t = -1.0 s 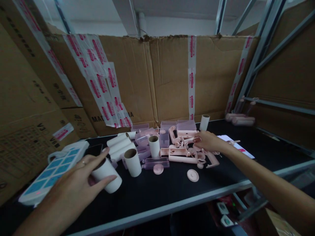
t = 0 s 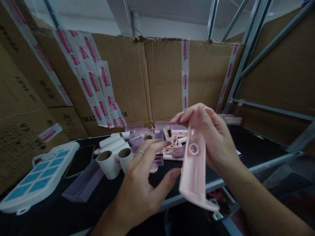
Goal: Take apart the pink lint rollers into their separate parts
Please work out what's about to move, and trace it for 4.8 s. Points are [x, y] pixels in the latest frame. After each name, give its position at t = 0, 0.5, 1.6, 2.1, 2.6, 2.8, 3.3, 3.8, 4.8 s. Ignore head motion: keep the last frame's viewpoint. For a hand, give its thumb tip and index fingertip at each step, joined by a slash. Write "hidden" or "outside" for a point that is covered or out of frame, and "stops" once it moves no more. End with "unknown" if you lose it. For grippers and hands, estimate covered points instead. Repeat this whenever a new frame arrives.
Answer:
pink roller bracket: [194, 157] [176, 147] [166, 162] [163, 162] [166, 166] [168, 158] [170, 158] [171, 162] [174, 165]
clear-handled screwdriver: hidden [201, 142] hidden hidden hidden [208, 145] [209, 140] [207, 138] [206, 136]
left hand: [171, 170]/[171, 147] [173, 147]/[184, 138] [164, 166]/[167, 175] [163, 174]/[165, 178] [168, 160]/[165, 153] [168, 159]/[167, 149] [166, 167]/[168, 169] [168, 169]/[171, 165] [171, 174]/[172, 164]
right hand: [197, 108]/[185, 126] [210, 134]/[206, 134] unknown

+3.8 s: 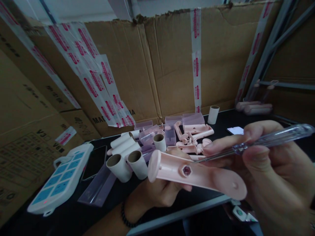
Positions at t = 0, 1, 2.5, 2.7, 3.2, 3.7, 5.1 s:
pink roller bracket: [192, 173] [196, 178] [199, 177] [199, 178] [201, 178] [200, 178] [203, 184]
clear-handled screwdriver: [251, 144] [250, 141] [225, 133] [228, 137] [229, 137] [241, 141] [227, 144]
left hand: [189, 186]/[192, 176] [193, 192]/[193, 175] [202, 189]/[197, 188] [201, 193]/[198, 190] [202, 193]/[201, 187] [201, 194]/[199, 187] [204, 196]/[195, 190]
right hand: [244, 149]/[246, 144] [248, 144]/[245, 141] [224, 131]/[223, 132] [228, 133]/[225, 134] [236, 133]/[229, 134] [246, 140]/[239, 137] [232, 138]/[224, 139]

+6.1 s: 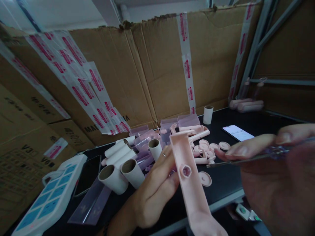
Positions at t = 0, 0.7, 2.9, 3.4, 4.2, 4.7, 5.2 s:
pink roller bracket: [188, 178] [200, 196] [185, 175] [188, 170] [196, 133] [215, 133] [215, 138]
translucent purple handle tube: hidden hidden hidden [178, 185] [167, 157] [160, 143] [180, 149]
pink handle cap with heart loop: hidden hidden hidden hidden hidden [181, 145] [201, 139]
clear-handled screwdriver: [271, 153] [255, 151] hidden hidden [216, 134] [218, 133] [220, 131]
left hand: [185, 178]/[198, 155] [197, 209]/[191, 200] [210, 198]/[206, 189] [207, 198]/[209, 185] [180, 157]/[183, 152] [163, 142]/[158, 137] [178, 154]/[174, 154]
right hand: [305, 144]/[284, 141] [266, 150]/[249, 153] unknown

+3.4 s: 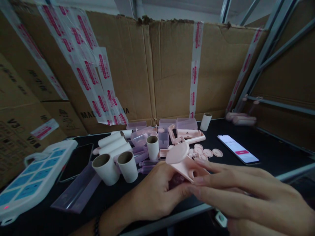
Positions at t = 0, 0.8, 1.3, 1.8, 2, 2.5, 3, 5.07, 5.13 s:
pink roller bracket: [187, 167] [196, 135] [211, 139] [212, 143] [212, 146] stops
translucent purple handle tube: [177, 178] [168, 152] [163, 138] [180, 147] [183, 154] [175, 159] [170, 165] [156, 188] [158, 188]
pink handle cap with heart loop: hidden hidden [184, 142] [203, 139] [191, 150] [181, 158] [178, 165] hidden hidden
clear-handled screwdriver: hidden [221, 139] [239, 133] hidden [222, 152] [198, 165] [197, 176] hidden hidden
left hand: [205, 192]/[206, 182] [181, 153]/[183, 149] [167, 137]/[162, 132] [179, 151]/[175, 150] [185, 161]/[186, 155] [186, 162]/[183, 162] [195, 173]/[191, 180] [154, 193]/[149, 189] [154, 194]/[150, 190]

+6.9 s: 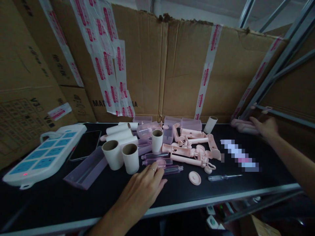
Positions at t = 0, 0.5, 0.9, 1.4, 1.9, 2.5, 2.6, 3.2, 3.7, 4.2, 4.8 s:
pink lint roller with purple handle: [248, 128] [240, 131] [231, 133] [218, 136] [216, 151] [259, 152] [258, 154] [232, 153] [222, 154] [216, 177] [201, 158]
translucent purple roller cover: [248, 130] [234, 137] [221, 143] [200, 154] [189, 159] [181, 128] [183, 127] hidden hidden [184, 135] [184, 135]
white lint paper roll: hidden hidden hidden [199, 152] [188, 159] [231, 148] [230, 149] [212, 150] [195, 149] [194, 184] [187, 159]
left hand: [162, 180]/[162, 178] [165, 186]/[165, 188] [165, 184]/[164, 188] [202, 153]/[189, 137] [191, 149]/[176, 134] [185, 132]/[170, 117] [186, 127]/[176, 112] [185, 136]/[183, 130] [220, 152]/[207, 140] [201, 189]/[201, 161] [194, 167]/[191, 152]

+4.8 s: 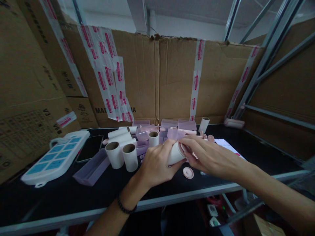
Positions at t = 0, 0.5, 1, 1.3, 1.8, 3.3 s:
pink lint roller with purple handle: [187, 152] [184, 152] [185, 151] [189, 150] [185, 145] [244, 141]
white lint paper roll: [176, 153] [174, 142] [174, 141] [172, 137] [164, 132] [165, 159]
left hand: [182, 160]/[179, 148] [181, 147]/[176, 136] [185, 148]/[175, 136] [178, 139]/[176, 133] [171, 130]/[165, 127] [171, 155]/[168, 147]
right hand: [186, 152]/[180, 146] [182, 139]/[178, 134] [181, 136]/[177, 133] [181, 126]/[176, 127] [183, 121]/[179, 128] [244, 130]/[241, 132]

